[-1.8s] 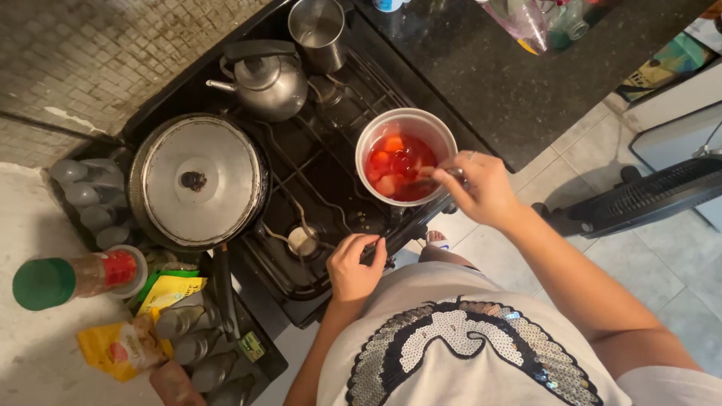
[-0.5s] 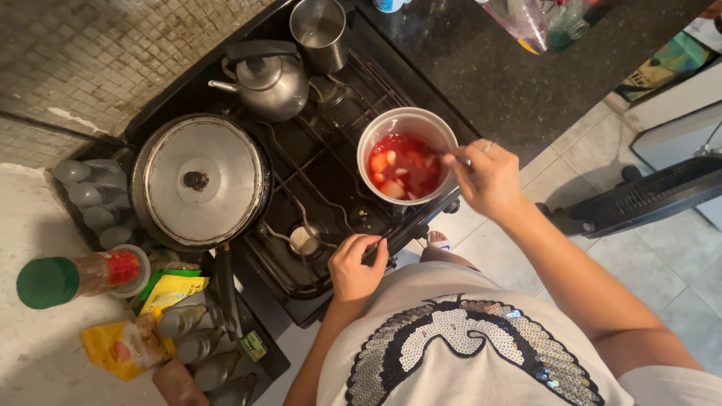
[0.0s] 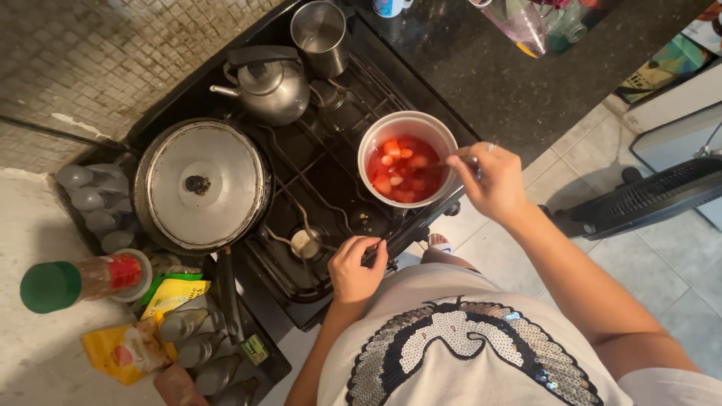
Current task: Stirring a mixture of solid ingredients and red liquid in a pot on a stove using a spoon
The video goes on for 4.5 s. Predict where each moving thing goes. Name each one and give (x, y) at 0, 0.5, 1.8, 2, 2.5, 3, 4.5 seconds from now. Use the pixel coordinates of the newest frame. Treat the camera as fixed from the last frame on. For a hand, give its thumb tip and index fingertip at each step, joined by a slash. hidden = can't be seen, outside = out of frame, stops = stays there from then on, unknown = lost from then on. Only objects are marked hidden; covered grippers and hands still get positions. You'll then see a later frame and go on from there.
metal spoon: (440, 164) (422, 179) (441, 151) (419, 163) (427, 157) (426, 190) (422, 195)
right hand: (448, 161)/(454, 161) (434, 177)/(435, 176) (450, 149)/(453, 149) (425, 163)/(427, 163) (433, 158)/(441, 158) (434, 190)/(436, 189) (430, 196)/(431, 193)

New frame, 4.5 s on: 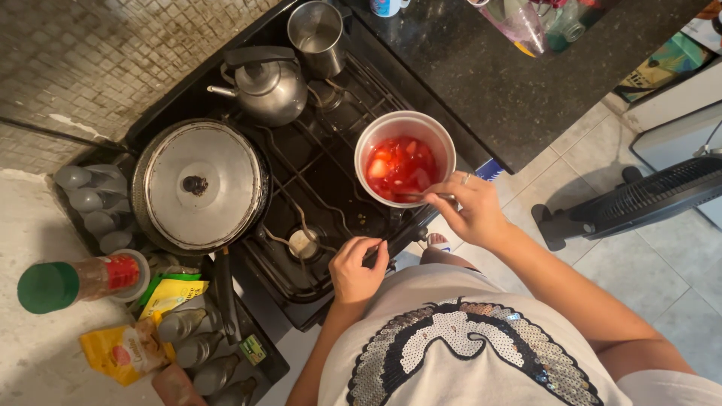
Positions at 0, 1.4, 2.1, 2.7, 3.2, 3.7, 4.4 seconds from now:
metal spoon: (420, 195) (413, 159) (432, 148) (425, 170) (412, 167) (429, 144) (430, 138)
right hand: (428, 196)/(429, 193) (420, 158)/(422, 154) (440, 153)/(445, 150) (433, 168)/(438, 166) (422, 166)/(423, 163) (430, 144)/(434, 140) (430, 136)/(433, 133)

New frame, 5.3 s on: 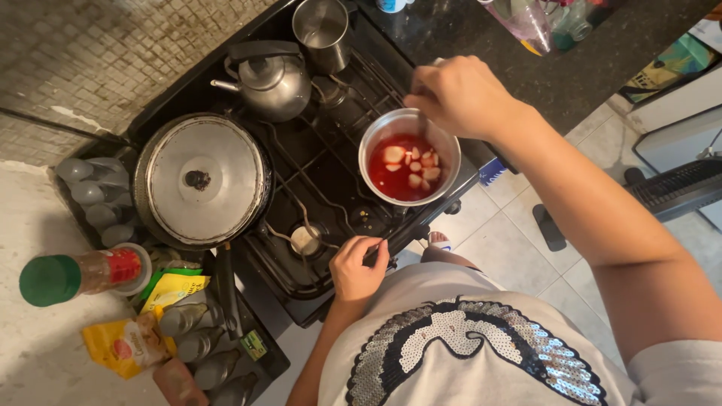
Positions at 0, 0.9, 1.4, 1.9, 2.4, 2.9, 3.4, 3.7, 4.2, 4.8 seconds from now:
metal spoon: (415, 108) (410, 121) (399, 144) (436, 142) (426, 184) (448, 147) (445, 166) (432, 151) (437, 152) (428, 188)
right hand: (408, 101)/(423, 96) (402, 124)/(408, 117) (389, 158)/(392, 150) (443, 142)/(448, 137) (435, 184)/(439, 182) (455, 149)/(460, 147) (452, 161)/(458, 158) (434, 148)/(437, 147) (443, 148)/(446, 146) (434, 189)/(437, 188)

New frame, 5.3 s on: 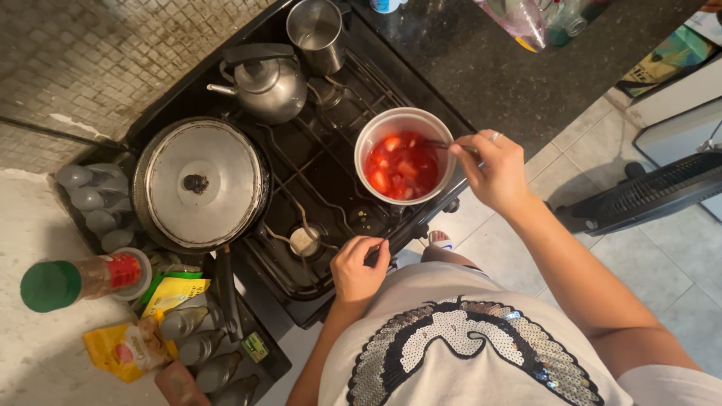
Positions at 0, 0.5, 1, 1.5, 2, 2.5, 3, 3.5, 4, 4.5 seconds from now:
metal spoon: (443, 144) (431, 177) (414, 169) (433, 144) (423, 185) (434, 164) (441, 152) (434, 173) (418, 182) (438, 154)
right hand: (453, 147)/(457, 146) (441, 174)/(446, 172) (424, 170)/(426, 166) (439, 146)/(445, 143) (429, 189)/(433, 188) (442, 165)/(446, 163) (450, 160)/(454, 157) (444, 176)/(448, 174) (428, 185)/(429, 183) (446, 160)/(451, 158)

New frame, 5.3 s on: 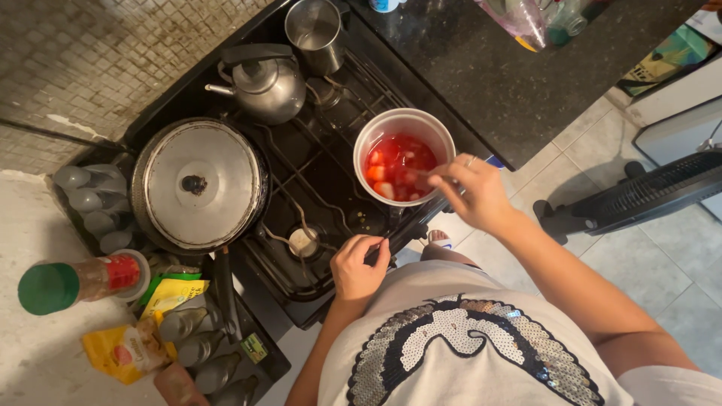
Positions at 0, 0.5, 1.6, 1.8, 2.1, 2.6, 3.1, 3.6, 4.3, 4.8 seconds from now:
metal spoon: (425, 175) (441, 153) (434, 168) (437, 157) (435, 166) (431, 121) (434, 125) (442, 132) (434, 176) (429, 157)
right hand: (431, 180)/(434, 176) (447, 158)/(452, 156) (443, 171)/(447, 168) (447, 163)/(450, 159) (442, 166)/(446, 162) (431, 112)/(437, 107) (437, 115)/(449, 109) (450, 124)/(454, 124) (436, 172)/(434, 166) (440, 164)/(441, 159)

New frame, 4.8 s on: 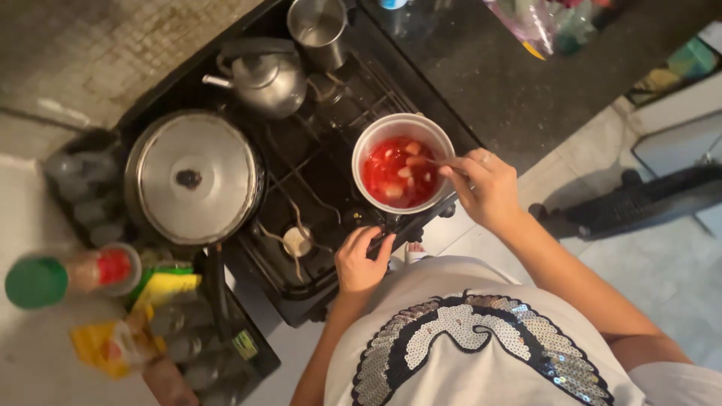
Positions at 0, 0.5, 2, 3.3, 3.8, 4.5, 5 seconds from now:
metal spoon: (433, 162) (429, 196) (447, 180) (450, 174) (423, 200) (419, 204) (440, 180)
right hand: (444, 171)/(445, 165) (437, 201)/(439, 198) (455, 184)/(459, 183) (458, 180)/(457, 176) (431, 202)/(434, 201) (429, 213)/(431, 210) (446, 179)/(451, 178)

